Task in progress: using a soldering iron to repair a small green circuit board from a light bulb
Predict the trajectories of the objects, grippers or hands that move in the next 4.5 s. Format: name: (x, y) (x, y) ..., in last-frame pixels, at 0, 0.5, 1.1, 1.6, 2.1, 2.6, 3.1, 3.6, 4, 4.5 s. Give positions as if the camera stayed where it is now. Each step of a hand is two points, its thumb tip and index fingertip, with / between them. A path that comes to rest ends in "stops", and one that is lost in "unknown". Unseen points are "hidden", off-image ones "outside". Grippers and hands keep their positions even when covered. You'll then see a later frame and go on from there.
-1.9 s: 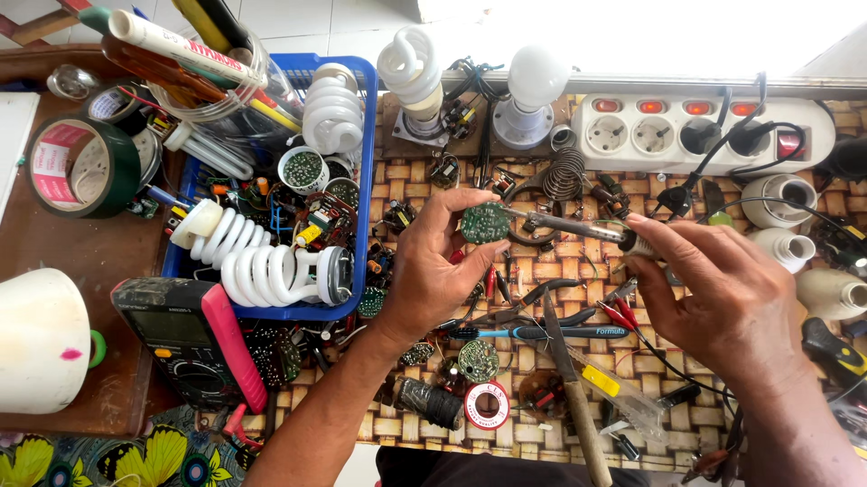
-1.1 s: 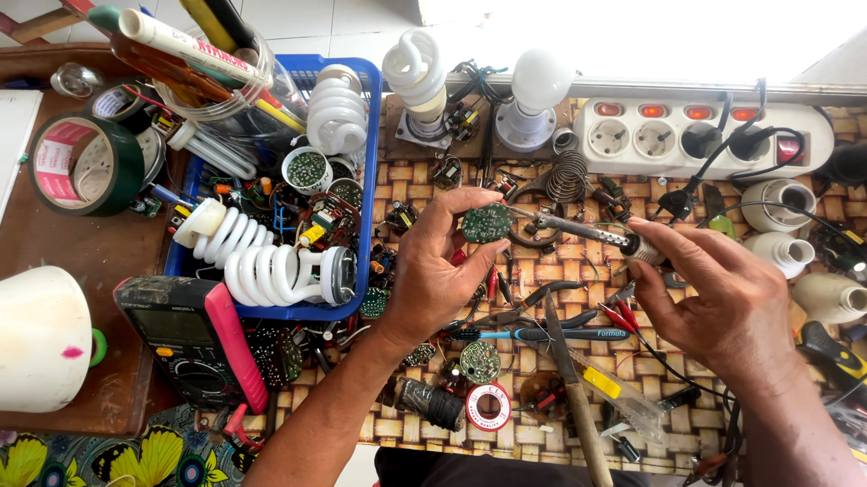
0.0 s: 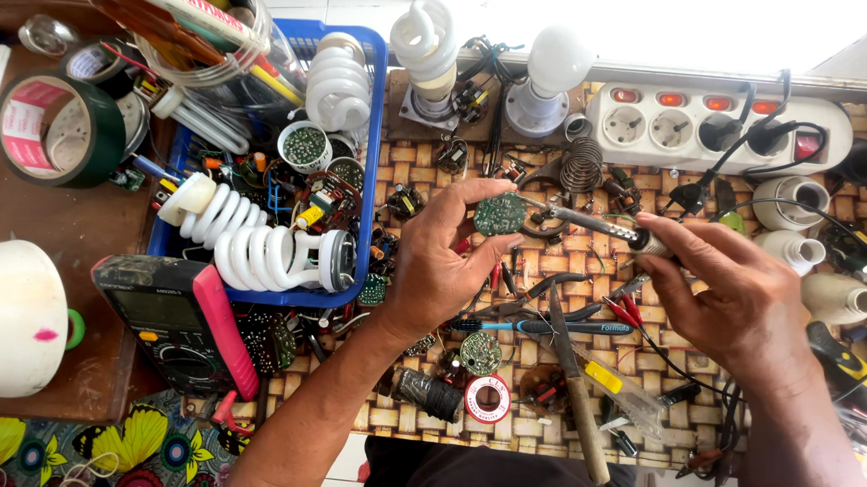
left hand: (517, 237)/(502, 187) (518, 242)/(505, 191) (517, 243)/(505, 196) (522, 244)/(507, 194) (523, 248)/(505, 197) (524, 252)/(505, 203) (525, 254)/(503, 204) (525, 247)/(512, 200) (528, 253)/(503, 198) (491, 209)/(497, 205)
right hand: (645, 253)/(646, 219) (654, 254)/(649, 226) (651, 265)/(648, 232) (653, 264)/(653, 232) (655, 264)/(654, 233) (656, 270)/(653, 234) (656, 269)/(649, 233) (648, 267)/(644, 231) (641, 264)/(638, 228) (638, 267)/(633, 234)

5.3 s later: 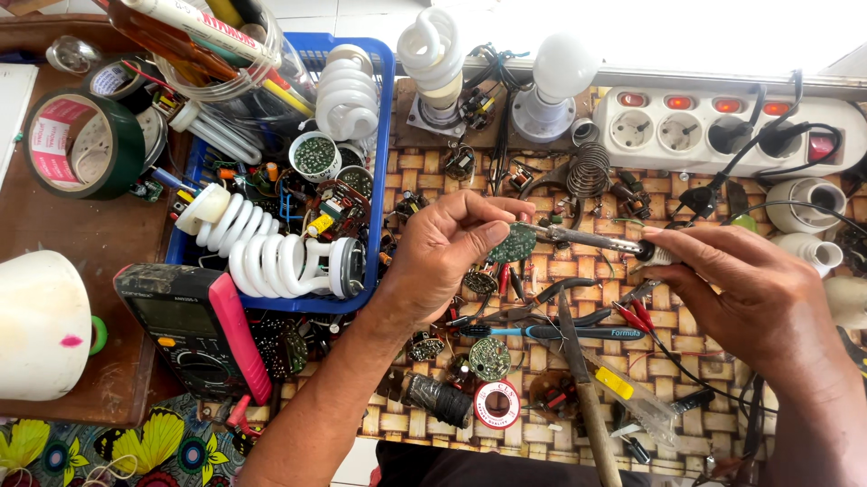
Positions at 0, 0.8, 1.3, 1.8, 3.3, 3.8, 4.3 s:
small round green circuit board: (511, 242) (509, 243) (511, 246) (514, 243) (582, 276) (583, 278) (515, 209)
soldering iron: (654, 253) (650, 250) (650, 252) (651, 251) (631, 258) (632, 261) (644, 240)
left hand: (507, 228)/(507, 227) (506, 229)/(506, 228) (507, 230)/(510, 229) (503, 225)/(501, 220) (576, 282)/(583, 241) (573, 291)/(572, 252) (489, 209)/(499, 178)
right hand: (656, 270)/(653, 235) (651, 269)/(646, 236) (652, 268)/(645, 233) (651, 271)/(649, 234) (599, 271)/(600, 259) (599, 272)/(601, 262) (636, 254)/(644, 210)

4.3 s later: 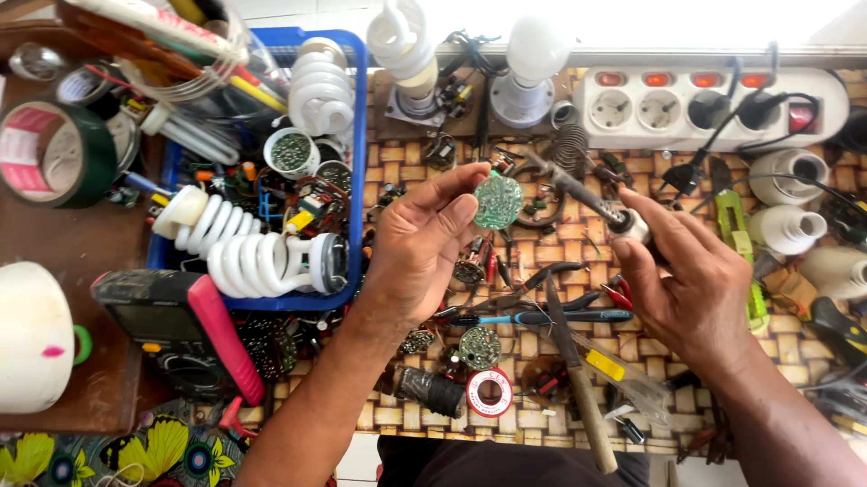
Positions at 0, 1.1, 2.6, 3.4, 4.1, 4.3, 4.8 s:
small round green circuit board: (497, 202) (501, 207) (500, 226) stops
soldering iron: (629, 226) (611, 244) (626, 249) stops
left hand: (471, 203)/(480, 171) (481, 212)/(482, 177) (486, 228)/(493, 194) (486, 230)/(492, 199) (488, 238)/(487, 204) stops
right hand: (621, 241)/(628, 196) (597, 255)/(599, 222) (610, 260)/(618, 231) stops

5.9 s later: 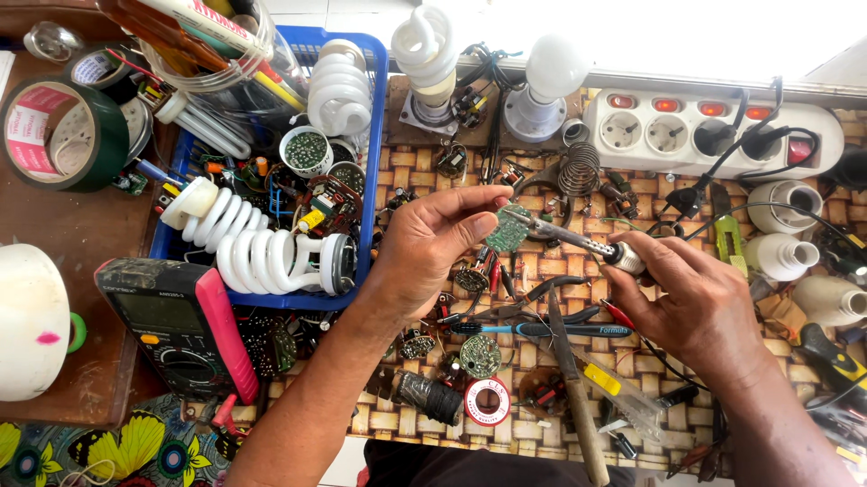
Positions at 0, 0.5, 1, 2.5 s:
small round green circuit board: (507, 227) (484, 216) (488, 220) (362, 291)
soldering iron: (625, 257) (626, 246) (633, 235) (548, 266)
left hand: (496, 222)/(505, 191) (503, 222)/(485, 203) (503, 226)/(496, 210) (390, 280)/(386, 280)
right hand: (611, 264)/(618, 239) (611, 257)/(627, 230) (615, 240)/(641, 223) (533, 215)/(525, 196)

